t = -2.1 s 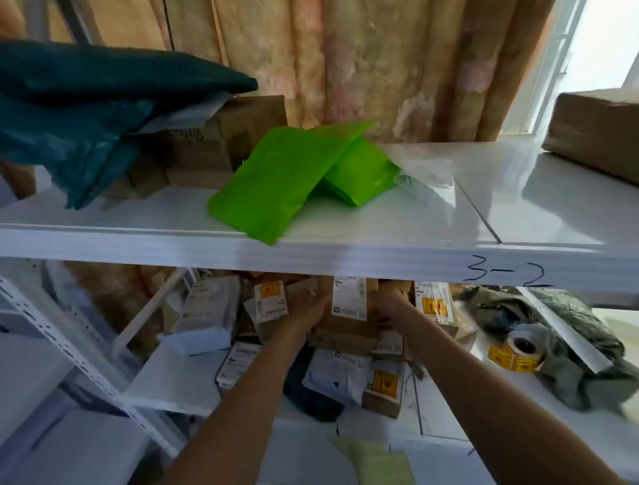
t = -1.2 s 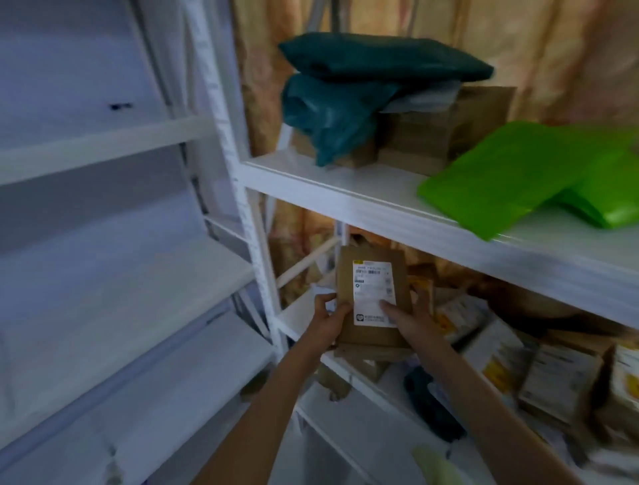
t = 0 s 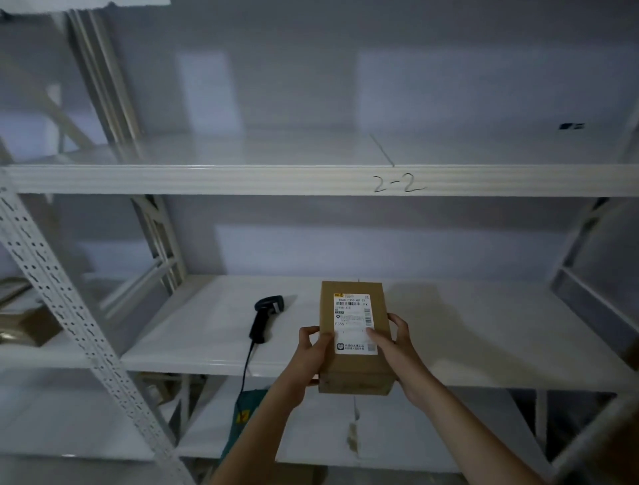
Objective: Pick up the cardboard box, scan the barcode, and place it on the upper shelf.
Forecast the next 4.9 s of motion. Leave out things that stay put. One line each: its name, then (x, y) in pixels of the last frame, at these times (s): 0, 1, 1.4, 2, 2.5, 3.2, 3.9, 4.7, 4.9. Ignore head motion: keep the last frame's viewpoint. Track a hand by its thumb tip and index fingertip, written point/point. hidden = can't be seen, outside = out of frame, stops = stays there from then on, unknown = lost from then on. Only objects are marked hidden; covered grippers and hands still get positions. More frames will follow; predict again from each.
large cardboard box with white label and handwriting: (354, 335) (307, 296) (306, 295) (301, 287) (298, 288) (295, 290) (294, 290) (301, 294) (301, 293)
black handheld barcode scanner: (265, 316) (263, 317) (267, 319) (253, 291) (262, 286) (262, 284) (258, 281) (246, 318) (246, 321)
left hand: (329, 328)/(321, 329) (260, 316)/(248, 321) (267, 314)/(260, 317) (261, 283)/(263, 289) (270, 277)/(271, 283) (270, 278)/(270, 282) (267, 273)/(267, 278) (251, 313)/(245, 318) (249, 316)/(241, 319)
right hand: (366, 328)/(383, 315) (312, 289)/(328, 281) (310, 288)/(327, 283) (306, 283)/(321, 277) (302, 293)/(320, 279) (299, 294)/(316, 280) (299, 294)/(317, 281) (307, 293)/(324, 286) (307, 290)/(324, 285)

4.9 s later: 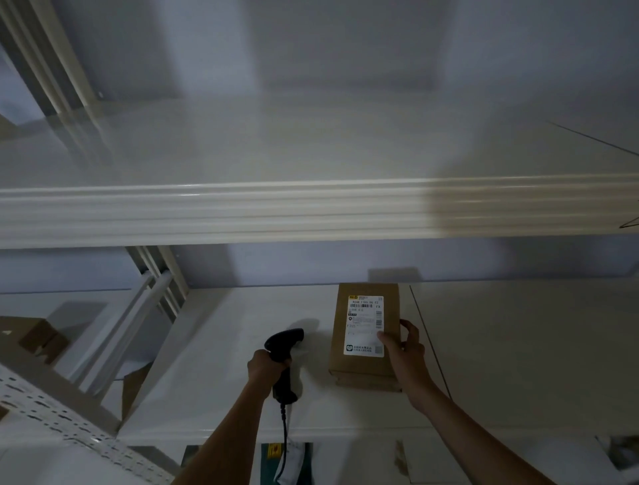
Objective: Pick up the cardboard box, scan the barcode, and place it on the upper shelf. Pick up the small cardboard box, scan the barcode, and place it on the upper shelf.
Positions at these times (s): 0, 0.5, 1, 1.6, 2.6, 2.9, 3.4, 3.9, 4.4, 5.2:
large cardboard box with white label and handwriting: (366, 334) (361, 327) (336, 320) outside outside outside (19, 49) (24, 52) outside hidden
black handheld barcode scanner: (283, 363) (283, 368) (268, 366) (268, 366) (268, 366) (268, 366) (268, 366) (268, 366) (268, 366) hidden
left hand: (290, 360)/(277, 364) (290, 328)/(275, 318) (324, 322)/(300, 286) outside outside outside (24, 70)/(21, 31) (25, 74)/outside (19, 9)/outside unknown
right hand: (378, 333)/(396, 319) (374, 316)/(387, 307) (351, 304)/(367, 282) outside/(107, 330) outside outside (82, 87)/(65, 16) (75, 93)/(63, 21) (51, 10)/outside unknown

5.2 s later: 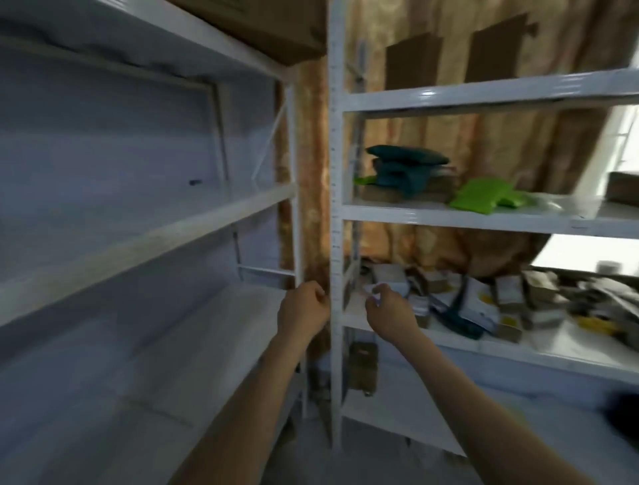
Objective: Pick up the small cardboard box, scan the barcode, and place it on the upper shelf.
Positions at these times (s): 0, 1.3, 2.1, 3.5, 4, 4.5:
small cardboard box with yellow fragile sticker: hidden (431, 266) (433, 268) (401, 275) (343, 309) (267, 384)
left hand: (324, 294)/(325, 296) (426, 261)/(427, 265) (432, 278)/(428, 270) (402, 265)/(393, 268) (343, 300)/(329, 303) (264, 375)/(248, 379)
right hand: (368, 299)/(372, 295) (444, 272)/(447, 272) (439, 267)/(439, 267) (400, 264)/(399, 262) (344, 300)/(336, 292) (267, 372)/(253, 357)

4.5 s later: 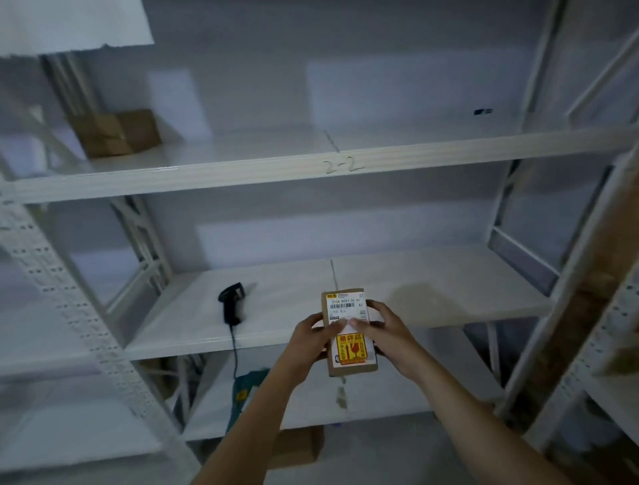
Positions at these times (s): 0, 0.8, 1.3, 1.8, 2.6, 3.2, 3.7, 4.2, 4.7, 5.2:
black handheld barcode scanner: (231, 302) (231, 302) (232, 306) (235, 310) (202, 289) (208, 280) (207, 279) (208, 298) (209, 304) (193, 296)
small cardboard box with yellow fragile sticker: (349, 332) (242, 298) (250, 281) (257, 285) (233, 276) (234, 278) (236, 278) (243, 279) (245, 277) (200, 245)
left hand: (344, 321)/(339, 314) (232, 294)/(229, 287) (226, 297)/(218, 298) (234, 305)/(230, 311) (208, 281)/(210, 281) (216, 274)/(217, 276) (217, 275)/(218, 276) (213, 298)/(210, 303) (212, 307)/(204, 311) (199, 245)/(200, 229)
right hand: (350, 321)/(358, 303) (244, 287)/(251, 278) (251, 275)/(258, 271) (257, 278)/(270, 279) (235, 273)/(248, 270) (235, 274)/(249, 270) (238, 275)/(252, 272) (247, 278)/(261, 275) (250, 270)/(265, 271) (218, 240)/(221, 247)

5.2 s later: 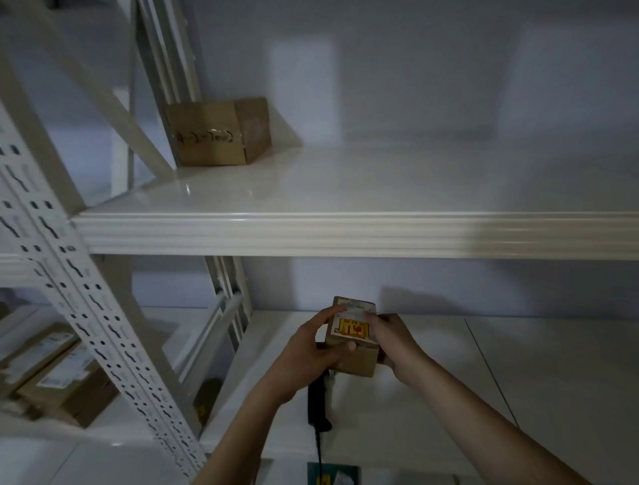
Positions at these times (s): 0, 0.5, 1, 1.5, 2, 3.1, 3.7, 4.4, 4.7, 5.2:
small cardboard box with yellow fragile sticker: (352, 336) (270, 331) (267, 183) (291, 171) (286, 148) (286, 139) stops
left hand: (357, 340)/(351, 305) (225, 354)/(229, 309) (162, 179)/(151, 111) (232, 172)/(242, 153) (245, 154)/(256, 143) (269, 149)/(270, 132) (439, 177)/(469, 179) unknown
right hand: (360, 311)/(357, 317) (223, 379)/(207, 321) (184, 205)/(188, 125) (275, 182)/(259, 141) (283, 161)/(280, 133) (278, 153)/(284, 121) (527, 183)/(502, 163) unknown

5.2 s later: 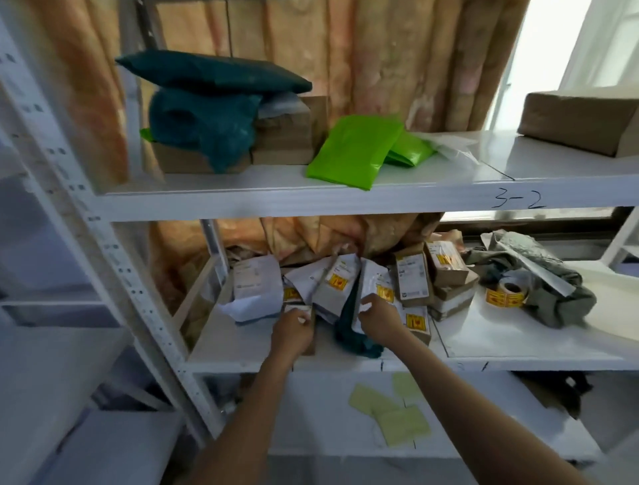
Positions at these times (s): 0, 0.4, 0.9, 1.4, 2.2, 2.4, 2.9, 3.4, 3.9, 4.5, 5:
small cardboard box with white label: (412, 276) (412, 276) (412, 283) (396, 279) (183, 373) outside hidden hidden hidden hidden hidden
left hand: (305, 323)/(309, 330) (374, 272)/(377, 277) (404, 269)/(407, 274) (392, 255)/(390, 260) (161, 376)/(155, 375) outside unknown
right hand: (363, 309)/(362, 304) (404, 268)/(414, 265) (426, 275)/(424, 276) (401, 257)/(405, 261) (184, 362)/(168, 356) outside unknown

